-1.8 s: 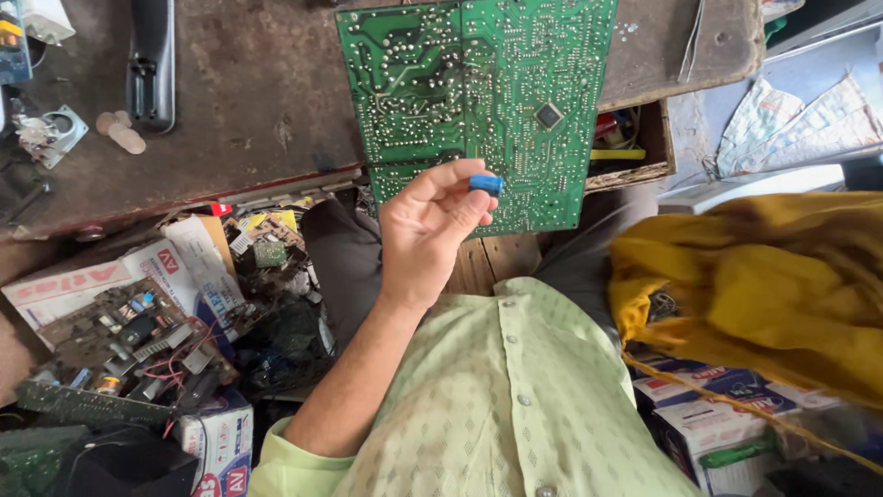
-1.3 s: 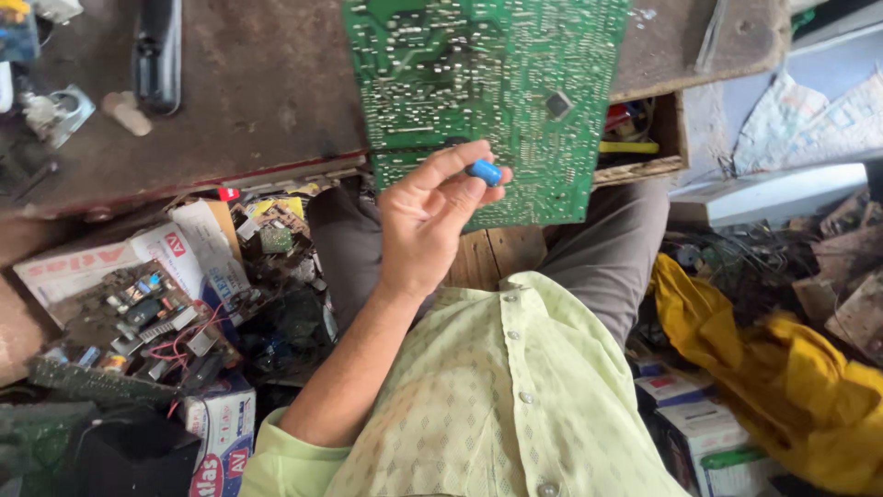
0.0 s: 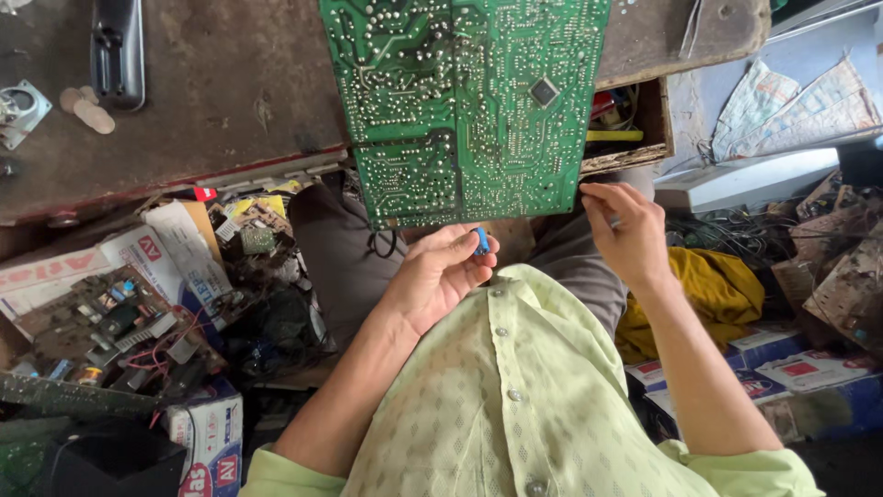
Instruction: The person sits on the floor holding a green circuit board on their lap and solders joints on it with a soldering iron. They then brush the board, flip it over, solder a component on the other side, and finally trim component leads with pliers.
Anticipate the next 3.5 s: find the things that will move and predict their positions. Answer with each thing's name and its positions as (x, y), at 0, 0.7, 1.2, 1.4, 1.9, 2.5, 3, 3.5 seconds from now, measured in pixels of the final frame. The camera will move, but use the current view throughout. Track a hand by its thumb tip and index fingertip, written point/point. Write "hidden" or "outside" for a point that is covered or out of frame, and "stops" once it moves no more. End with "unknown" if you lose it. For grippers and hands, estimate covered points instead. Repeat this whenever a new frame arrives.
blue capacitor: (481, 242) (453, 241) (450, 248) (453, 250) (443, 251) (485, 252) (518, 237) (525, 245)
wooden tool drawer: (624, 128) (657, 133) (645, 148) (655, 159) stops
red and yellow handled pliers: hidden hidden hidden hidden hidden hidden (700, 229) (638, 187)
blue plastic scrap: hidden hidden hidden hidden hidden hidden (671, 248) (619, 218)
left hand: (472, 237)/(486, 231) (440, 237)/(466, 201) (428, 240)/(473, 190) (431, 246)/(473, 188) (421, 250)/(472, 187) (472, 250)/(496, 192) (512, 237)/(510, 195) (521, 238)/(530, 214)
right hand: (588, 203)/(586, 185) (574, 204)/(558, 176) (603, 205)/(585, 181) (584, 190)/(575, 162) (562, 189)/(561, 157) (613, 147)/(604, 124) (709, 224)/(695, 210) (664, 183)/(617, 173)

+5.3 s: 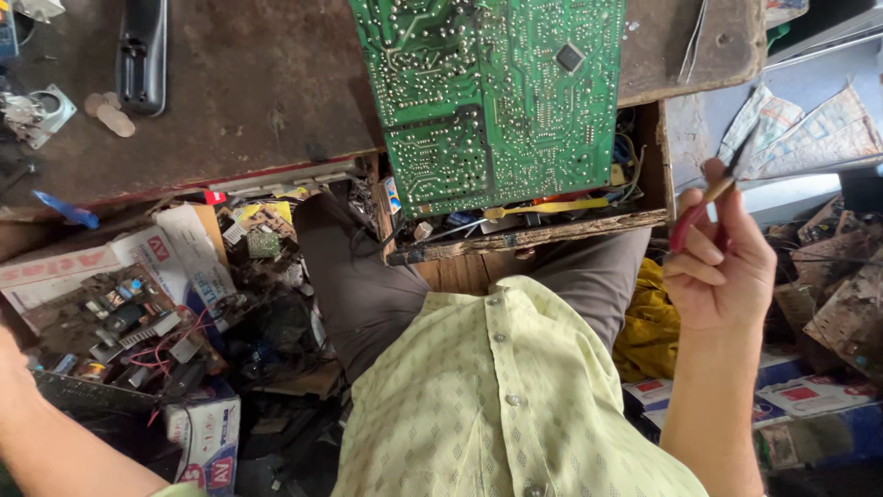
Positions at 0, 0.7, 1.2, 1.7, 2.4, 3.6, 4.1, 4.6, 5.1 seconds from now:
blue capacitor: hidden (512, 153) (514, 131) (512, 122) (522, 131) (568, 168) (579, 176) (553, 162) (568, 175)
red and yellow handled pliers: (717, 191) (612, 235) (558, 241) (558, 243) (562, 254) (562, 230) (572, 233) (573, 245) (572, 236)
right hand: (742, 195)/(717, 162) (622, 236)/(591, 229) (577, 249)/(539, 242) (574, 252)/(536, 243) (571, 271)/(536, 249) (583, 238)/(541, 237) (585, 242)/(548, 247) (586, 260)/(545, 248) (589, 247)/(544, 241)

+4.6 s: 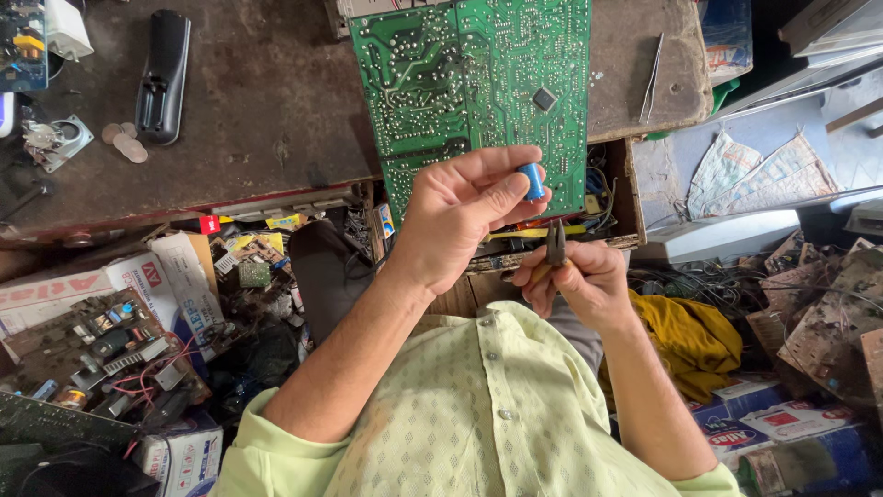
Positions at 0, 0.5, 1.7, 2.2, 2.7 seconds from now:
blue capacitor: (531, 181) (545, 192) (520, 174) (514, 168) (529, 187)
red and yellow handled pliers: (555, 261) (553, 253) (552, 256) (551, 250) (543, 246)
left hand: (521, 180)/(537, 155) (530, 190)/(547, 169) (510, 174)/(523, 152) (505, 167)/(516, 144) (519, 184)/(530, 164)
right hand: (566, 273)/(529, 266) (569, 262)/(528, 260) (553, 263)/(531, 262) (553, 254)/(530, 258) (545, 250)/(521, 251)

